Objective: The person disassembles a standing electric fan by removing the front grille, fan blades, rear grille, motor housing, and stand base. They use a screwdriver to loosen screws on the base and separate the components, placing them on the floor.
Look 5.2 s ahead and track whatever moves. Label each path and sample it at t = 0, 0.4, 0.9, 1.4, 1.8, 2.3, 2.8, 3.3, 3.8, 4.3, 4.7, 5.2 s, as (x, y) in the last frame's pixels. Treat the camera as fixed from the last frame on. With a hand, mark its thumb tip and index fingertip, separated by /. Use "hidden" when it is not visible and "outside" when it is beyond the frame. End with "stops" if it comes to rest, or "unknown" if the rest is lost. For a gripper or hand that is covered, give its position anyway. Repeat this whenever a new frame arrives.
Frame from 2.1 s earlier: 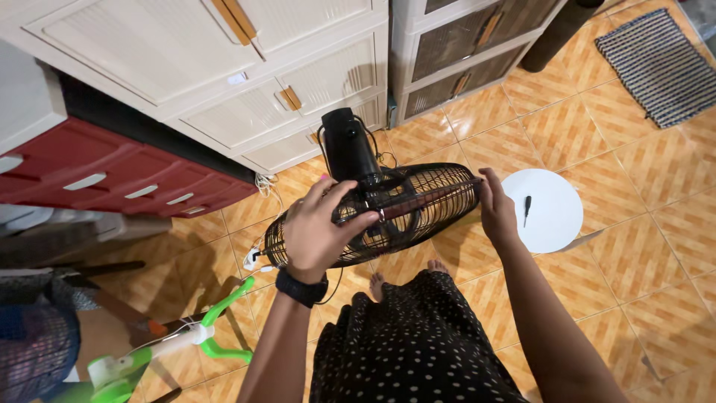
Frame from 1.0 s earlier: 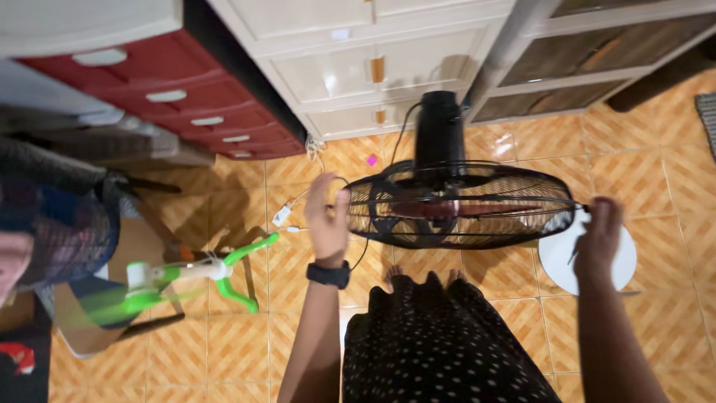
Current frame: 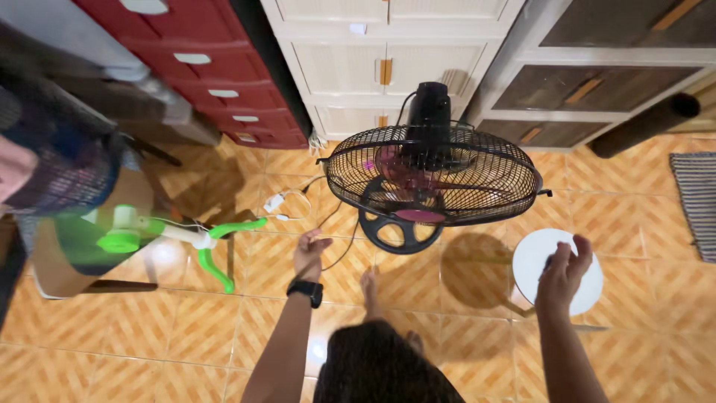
front wire grille with magenta center: (425, 196) (425, 196) (425, 196) (425, 196) (426, 207) (428, 194) (438, 191) (438, 187) (442, 162) (442, 145) (441, 168) (440, 175)
left hand: (323, 239)/(320, 229) (357, 236)/(356, 235) (365, 209)/(369, 208) (352, 162)/(365, 176) (350, 176)/(366, 191) (345, 179)/(364, 195) (371, 206)/(369, 200) (364, 206)/(361, 198) (361, 197)/(361, 186) (359, 188)/(365, 183) (335, 196)/(327, 177) (364, 210)/(343, 197)
right hand: (564, 248)/(575, 239) (515, 260)/(526, 250) (483, 219)/(469, 216) (480, 196)/(472, 196) (465, 212)/(465, 210) (469, 217)/(464, 212) (473, 214)/(470, 210) (467, 215)/(462, 213) (473, 210)/(465, 209) (467, 209)/(472, 206) (498, 231)/(508, 224) (479, 227)/(500, 218)

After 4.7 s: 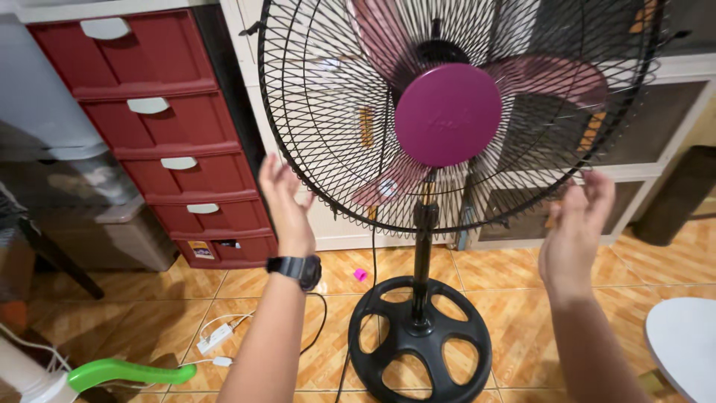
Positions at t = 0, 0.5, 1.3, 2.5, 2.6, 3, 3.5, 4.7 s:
front wire grille with magenta center: (447, 114) (450, 113) (587, 79) (563, 325) (534, 329) (516, 353) (528, 352) (540, 337)
left hand: (286, 177)/(277, 160) (333, 159)/(297, 148) (411, 99)/(343, 90) (514, 356)/(499, 332) (498, 359)/(499, 342) (491, 385)/(500, 380) outside (482, 351)/(490, 329)
right hand: (575, 190)/(587, 177) (540, 188)/(572, 159) (691, 168)/(691, 158) (591, 372)/(592, 366) (595, 381)/(601, 368) (631, 389)/(630, 372) (654, 389)/(684, 379) (550, 387)/(557, 358)

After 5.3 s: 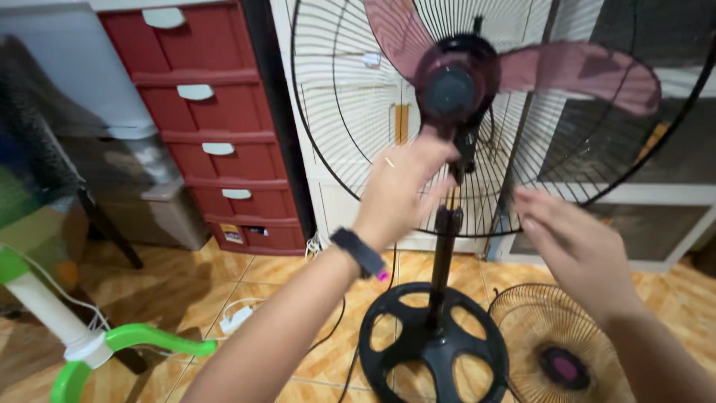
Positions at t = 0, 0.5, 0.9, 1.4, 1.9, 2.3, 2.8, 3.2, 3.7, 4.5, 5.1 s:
translucent pink fan blades: (461, 81) (461, 81) (468, 87) (464, 90) (462, 83) (466, 87) (461, 83) (449, 87) (456, 91) (446, 93) (448, 97)
small black blade cap: (450, 92) (450, 96) (453, 96) (447, 97) (441, 97) (448, 96) (444, 87) (433, 92) (445, 99) (445, 105) (439, 106)
left hand: (452, 182)/(450, 153) (454, 122)/(433, 81) (456, 120)/(437, 87) (462, 109)/(431, 93) (466, 94)/(421, 95) (463, 105)/(431, 92) (458, 99)/(431, 76) (451, 85)/(417, 87) (412, 120)/(434, 93) (415, 92)/(413, 88) (402, 105)/(417, 105)
right hand: (526, 227)/(522, 208) (484, 126)/(497, 91) (514, 80)/(499, 69) (517, 80)/(496, 68) (513, 81)/(492, 70) (519, 91)/(498, 78) (508, 93)/(494, 78) (497, 101)/(483, 83) (522, 97)/(505, 84) (498, 92)/(488, 68) (457, 134)/(444, 78)

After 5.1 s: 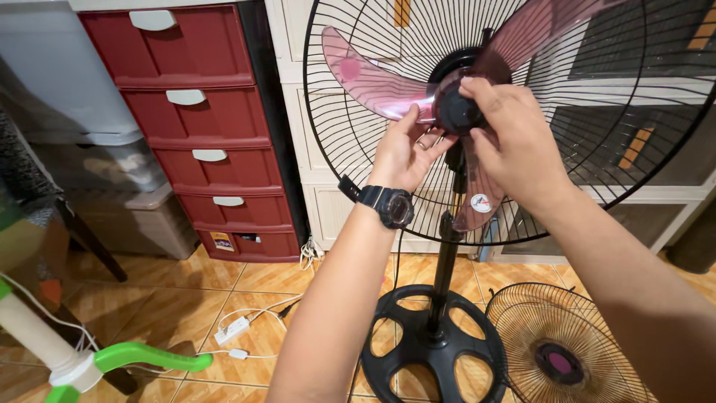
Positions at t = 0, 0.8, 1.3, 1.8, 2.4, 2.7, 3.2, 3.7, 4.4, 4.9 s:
translucent pink fan blades: (461, 98) (458, 100) (458, 98) (459, 97) (460, 98) (462, 99) (465, 92) (461, 96) (415, 202) (486, 375)
small black blade cap: (459, 107) (455, 107) (455, 104) (453, 104) (456, 106) (459, 106) (464, 115) (411, 258) (383, 331) (383, 331)
left hand: (413, 105)/(426, 105) (407, 108)/(424, 106) (407, 106)/(424, 105) (406, 107)/(423, 108) (408, 105)/(423, 107) (409, 107)/(424, 109) (410, 109)/(423, 111) (416, 110)/(432, 113) (369, 215)/(372, 200) (448, 370)/(450, 369)
right hand: (475, 134)/(468, 82) (470, 142)/(475, 90) (471, 147)/(471, 98) (469, 151)/(480, 95) (461, 144)/(478, 83) (463, 140)/(480, 92) (461, 136)/(486, 99) (446, 187)/(445, 162) (468, 267)/(471, 235) outside

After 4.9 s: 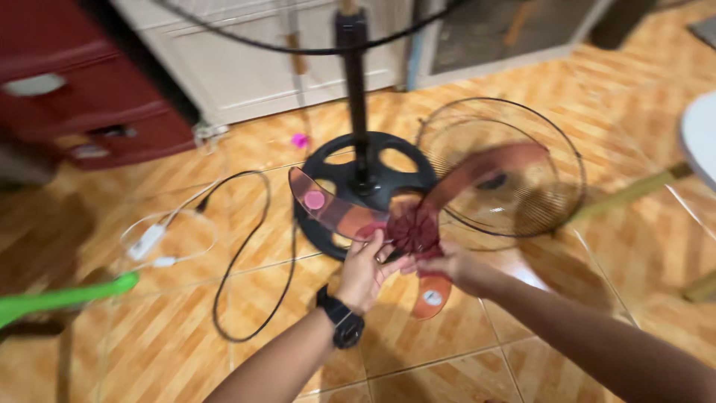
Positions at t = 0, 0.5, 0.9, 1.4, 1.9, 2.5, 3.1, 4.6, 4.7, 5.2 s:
translucent pink fan blades: (415, 227) (521, 157) (500, 186) (501, 185) (493, 178) (502, 183) stops
small black blade cap: (314, 205) (314, 205) (315, 211) (318, 217) (313, 213) (427, 210) hidden (482, 189) stops
left hand: (378, 233)/(380, 231) (344, 227)/(342, 223) (311, 222)/(311, 212) (316, 220)/(315, 220) (308, 213)/(304, 208) (420, 210)/(416, 203) (403, 191)/(396, 179) outside outside outside
right hand: (424, 268)/(409, 257) (515, 172)/(532, 154) (497, 206)/(519, 180) (503, 222)/(521, 192) (511, 209)/(527, 178) (436, 219)/(425, 213) (495, 206)/(504, 198) outside outside outside

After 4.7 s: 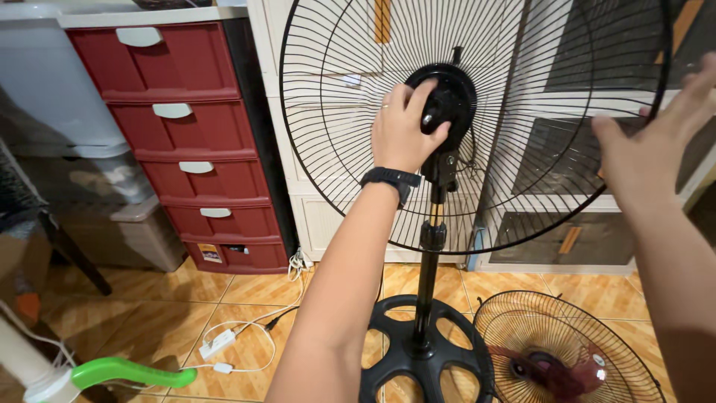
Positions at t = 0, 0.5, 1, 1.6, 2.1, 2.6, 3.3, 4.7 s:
black rear grille lock nut: (439, 107) (445, 107) (446, 106) (441, 101) (450, 105) (446, 107) (445, 109) (456, 107)
left hand: (446, 126)/(432, 85) (438, 130)/(441, 88) (436, 123)/(450, 82) (453, 119)/(412, 72) (441, 131)/(441, 72) (450, 133)/(439, 79) (420, 122)/(408, 82) (440, 125)/(463, 77)
right hand: (606, 132)/(707, 73) (607, 140)/(664, 86) (613, 135)/(681, 91) (614, 133)/(675, 85) (616, 135)/(677, 87) (612, 137)/(671, 92) (616, 135)/(669, 91) (619, 133)/(626, 129)

